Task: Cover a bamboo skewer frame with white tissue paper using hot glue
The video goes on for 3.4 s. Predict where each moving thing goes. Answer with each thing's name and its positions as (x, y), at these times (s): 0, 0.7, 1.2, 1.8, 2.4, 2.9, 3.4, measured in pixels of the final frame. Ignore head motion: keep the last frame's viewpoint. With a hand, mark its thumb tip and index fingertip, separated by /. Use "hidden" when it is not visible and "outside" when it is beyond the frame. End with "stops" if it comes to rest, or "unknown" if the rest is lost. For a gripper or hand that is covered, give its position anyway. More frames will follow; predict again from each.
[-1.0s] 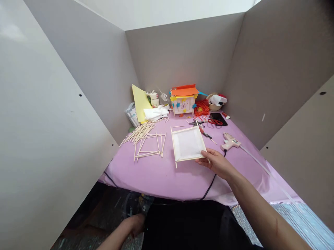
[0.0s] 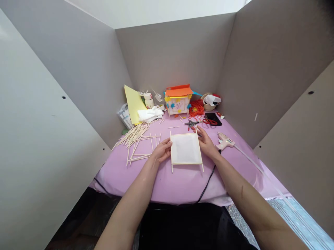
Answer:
square skewer frame covered with white tissue: (186, 149) (182, 146) (175, 134) (175, 130) (177, 127) (180, 125) (193, 128)
left hand: (174, 144)/(176, 138) (171, 141)/(171, 136) (164, 138)/(163, 134) (164, 134)/(162, 132) (164, 135)/(163, 137) (175, 139)/(173, 139) (173, 144)/(176, 141)
right hand: (194, 139)/(197, 125) (194, 140)/(190, 140) (192, 142)/(189, 141) (177, 145)/(178, 147) (184, 142)/(183, 143) (188, 137)/(187, 136) (204, 129)/(204, 127)

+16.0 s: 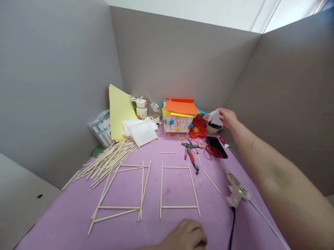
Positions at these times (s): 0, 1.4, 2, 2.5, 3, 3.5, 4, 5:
white tissue sheet: (216, 117) (182, 222) (190, 211) (198, 216) (213, 145) (188, 185) (190, 185) (180, 185)
left hand: outside/(205, 244) (170, 194)/(166, 184) (170, 201)/(171, 185) (178, 219)/(175, 190) (159, 187)/(158, 182) (161, 192)/(162, 185) (178, 184)/(182, 180) (166, 185)/(170, 180)
right hand: (220, 107)/(220, 106) (201, 215)/(201, 206) (206, 204)/(204, 193) (221, 198)/(219, 201) (207, 163)/(212, 160) (179, 210)/(173, 205) (194, 209)/(190, 214) (191, 213)/(185, 211)

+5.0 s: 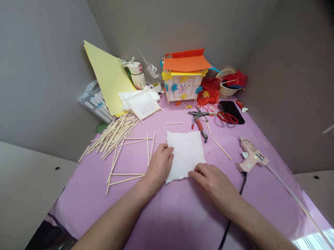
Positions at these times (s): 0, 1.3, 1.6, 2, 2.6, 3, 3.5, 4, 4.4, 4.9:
left hand: (170, 155)/(174, 150) (186, 156)/(181, 142) (186, 157)/(180, 143) (185, 157)/(182, 145) (183, 164)/(185, 154) (176, 167)/(182, 156) (170, 167)/(177, 154) (178, 156)/(181, 147) (175, 168)/(179, 149) (172, 169)/(174, 151)
right hand: (196, 178)/(190, 177) (190, 155)/(187, 141) (190, 155)/(187, 141) (190, 155)/(187, 142) (189, 164)/(186, 151) (193, 165)/(188, 152) (202, 163)/(194, 150) (191, 159)/(185, 145) (194, 167)/(189, 145) (198, 164)/(193, 147)

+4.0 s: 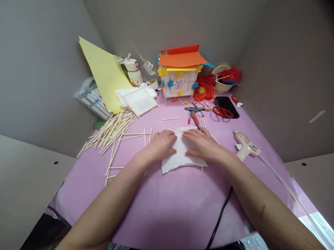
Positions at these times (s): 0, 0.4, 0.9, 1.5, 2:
left hand: (175, 149)/(177, 140) (172, 161)/(175, 142) (169, 161)/(170, 144) (167, 154)/(170, 157) (166, 153)/(168, 157)
right hand: (187, 151)/(181, 138) (190, 158)/(185, 138) (193, 156)/(188, 141) (199, 150)/(194, 151) (199, 151)/(194, 151)

